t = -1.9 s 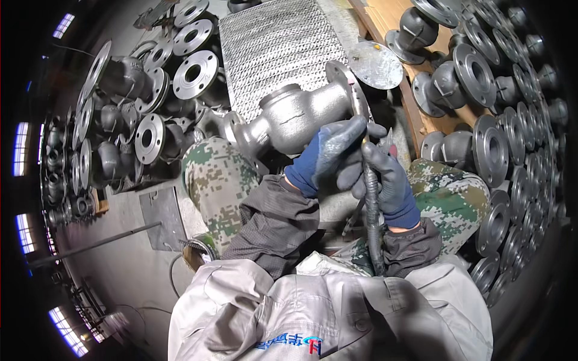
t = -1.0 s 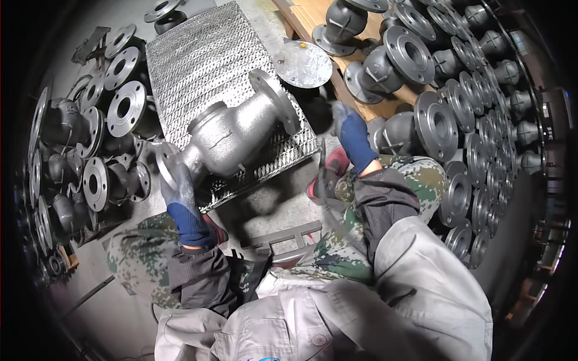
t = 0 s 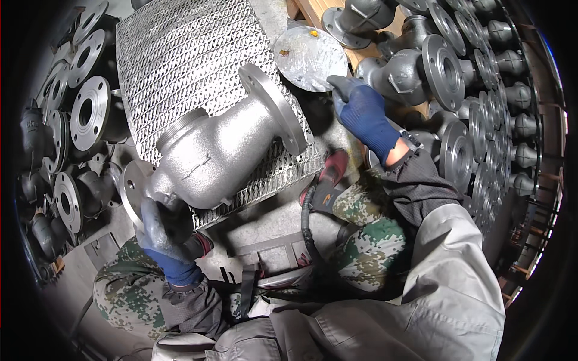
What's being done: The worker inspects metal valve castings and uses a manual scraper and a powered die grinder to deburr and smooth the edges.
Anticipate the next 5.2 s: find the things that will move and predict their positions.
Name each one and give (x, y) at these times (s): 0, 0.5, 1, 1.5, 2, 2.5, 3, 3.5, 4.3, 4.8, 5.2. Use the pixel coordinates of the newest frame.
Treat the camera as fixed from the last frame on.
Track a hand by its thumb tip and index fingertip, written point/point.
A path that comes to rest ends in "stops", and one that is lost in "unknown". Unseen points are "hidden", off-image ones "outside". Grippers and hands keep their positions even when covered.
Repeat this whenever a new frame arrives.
gray flanged valve casting: (208, 158) (206, 161) (207, 159) (206, 156) (208, 155) (210, 155) (210, 155) (210, 155) (211, 138) (203, 144) (201, 146)
thin metal hand scraper: (331, 84) (312, 81) (324, 81) (225, 163) (219, 160) (217, 159) (215, 160) (215, 144) (220, 118) (189, 136) (191, 140)
left hand: (156, 206)/(150, 194) (149, 214)/(142, 201) (151, 212)/(144, 202) (154, 188)/(156, 177) (161, 186)/(152, 176) (164, 185)/(154, 174) (160, 187)/(152, 173) (167, 186)/(157, 172) (151, 121)/(151, 105) (155, 126)/(154, 109) (152, 128)/(149, 105)
right hand: (336, 92)/(331, 81) (331, 95)/(320, 81) (339, 94)/(331, 80) (265, 188)/(225, 160) (262, 185)/(224, 153) (258, 175)/(221, 149) (255, 175)/(221, 151) (260, 167)/(223, 143) (282, 135)/(228, 113) (231, 129)/(191, 129) (234, 138)/(193, 132)

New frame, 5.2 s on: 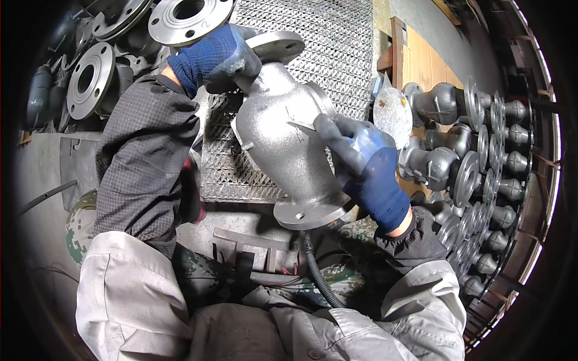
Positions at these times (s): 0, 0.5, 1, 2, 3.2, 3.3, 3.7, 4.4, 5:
gray flanged valve casting: (284, 129) (285, 129) (285, 128) (287, 129) (287, 129) (289, 129) (285, 143) (286, 168) (255, 207)
thin metal hand scraper: (305, 125) (310, 127) (307, 122) (321, 129) hidden hidden hidden hidden (309, 234)
left hand: (247, 79)/(261, 58) (257, 73)/(261, 49) (242, 75)/(259, 52) (250, 73)/(258, 54) (261, 70)/(267, 47) (258, 68)/(263, 49) (236, 107)/(237, 95) (199, 120)/(210, 95) (172, 240)/(173, 213)
right hand: (342, 150)/(319, 122) (344, 153)/(323, 125) (346, 152)/(321, 114) (359, 149)/(336, 118) (345, 90)/(358, 66) (361, 99)/(368, 78) (383, 179)/(375, 169) (364, 181)/(344, 181) (341, 160)/(320, 162)

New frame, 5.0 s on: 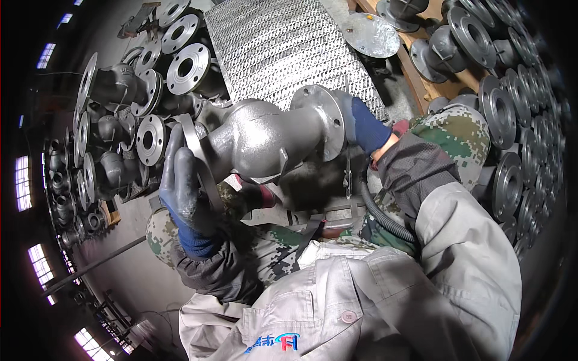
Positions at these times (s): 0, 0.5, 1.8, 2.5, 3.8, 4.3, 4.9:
gray flanged valve casting: (260, 140) (257, 120) (259, 106) (271, 99) (280, 97) (298, 102) (298, 114)
thin metal hand scraper: (349, 162) (347, 146) hidden (318, 20) (346, 32) (385, 35) (377, 49)
left hand: (196, 160)/(184, 134) (199, 149)/(192, 123) (206, 122)/(186, 89) (235, 111)/(213, 62) (245, 69)/(249, 64) (189, 93)/(195, 82) (209, 112)/(231, 102)
right hand: (333, 88)/(318, 99) (334, 72)/(323, 82) (334, 73)/(328, 81) (304, 27)/(288, 47) (332, 38)/(326, 43) (362, 40)/(351, 38) (359, 68)/(355, 60)

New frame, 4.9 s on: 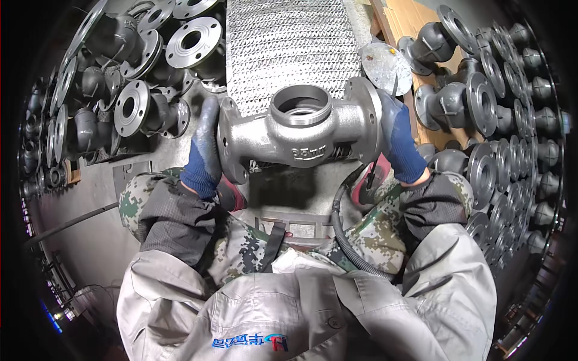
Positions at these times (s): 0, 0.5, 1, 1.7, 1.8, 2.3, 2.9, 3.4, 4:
gray flanged valve casting: (300, 129) (257, 147) (262, 120) (265, 91) (262, 87) (244, 123) (255, 96) (246, 107) (252, 103)
thin metal hand scraper: (396, 88) hidden hidden hidden hidden (351, 111) (333, 145) (338, 162) (346, 143)
left hand: (209, 99)/(235, 95) (152, 133)/(175, 109) (200, 108)/(211, 69) (193, 65)/(205, 37) (194, 67)/(202, 43) (172, 122)/(172, 99) (175, 94)/(169, 57) (158, 90)/(176, 74) (154, 98)/(149, 74)
right hand: (372, 101)/(369, 91) (329, 104)/(309, 105) (346, 91)/(335, 97) (357, 92)/(344, 103) (349, 97)/(338, 106) (336, 105)/(326, 115) (351, 84)/(333, 86) (334, 100)/(326, 111) (355, 78)/(336, 81)

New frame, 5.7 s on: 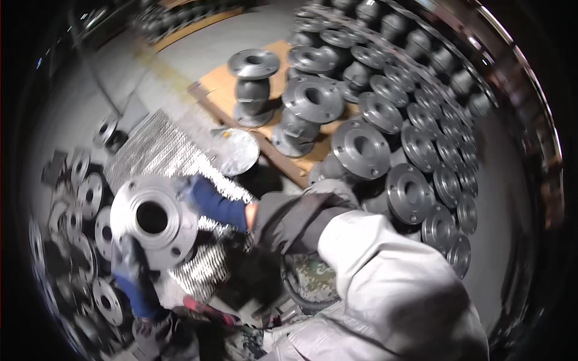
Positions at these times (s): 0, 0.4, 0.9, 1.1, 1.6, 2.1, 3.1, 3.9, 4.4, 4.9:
gray flanged valve casting: (158, 221) (162, 209) (397, 76) (404, 86) (407, 87) (417, 86) stops
gray flanged valve casting: (59, 255) (59, 255) (59, 255) (59, 255) (59, 255) (59, 255) (64, 244) (78, 246) (178, 247) (188, 248)
thin metal hand scraper: hidden hidden hidden hidden (437, 106) (397, 111) (215, 155) (219, 176) (222, 172) (224, 167)
left hand: (130, 249)/(123, 234) (130, 227)/(105, 200) (380, 46)/(392, 28) (421, 31)/(421, 36) (428, 61)/(425, 54) (321, 131)/(313, 112) (50, 252)/(42, 241) (76, 253)/(60, 220) (183, 254)/(151, 234) (154, 251)/(146, 228)
right hand: (175, 179)/(169, 184) (181, 147)/(187, 160) (434, 57)/(431, 54) (454, 59)/(446, 60) (458, 55)/(453, 55) (472, 89)/(468, 82) (194, 166)/(196, 171) (202, 183)/(200, 176) (221, 178)/(225, 176) (212, 178)/(211, 187)

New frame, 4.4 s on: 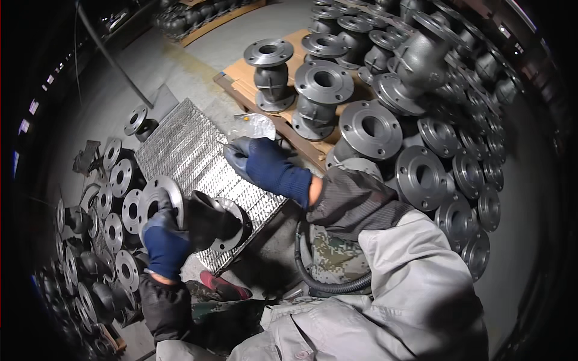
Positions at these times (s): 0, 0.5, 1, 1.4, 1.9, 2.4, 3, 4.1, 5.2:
gray flanged valve casting: (191, 217) (161, 216) (194, 215) (240, 206) (233, 227) (174, 241) (164, 228) (171, 228) (172, 244)
thin metal hand scraper: (229, 149) (233, 146) (235, 156) (273, 139) (236, 165) (190, 183) hidden hidden (288, 240)
left hand: (195, 224)/(169, 206) (166, 214)/(161, 195) (162, 208)/(173, 195) (187, 207)/(197, 189) (195, 252)/(196, 233) (157, 251)/(174, 236) (190, 238)/(156, 205) (155, 253)/(148, 247) (147, 263)/(141, 251)
right hand: (229, 155)/(234, 154) (221, 155)/(223, 165) (222, 170)/(229, 177) (261, 170)/(250, 162) (214, 177)/(210, 179) (176, 198)/(173, 194) (169, 173)/(168, 171) (234, 214)/(235, 212) (233, 209)/(239, 219)

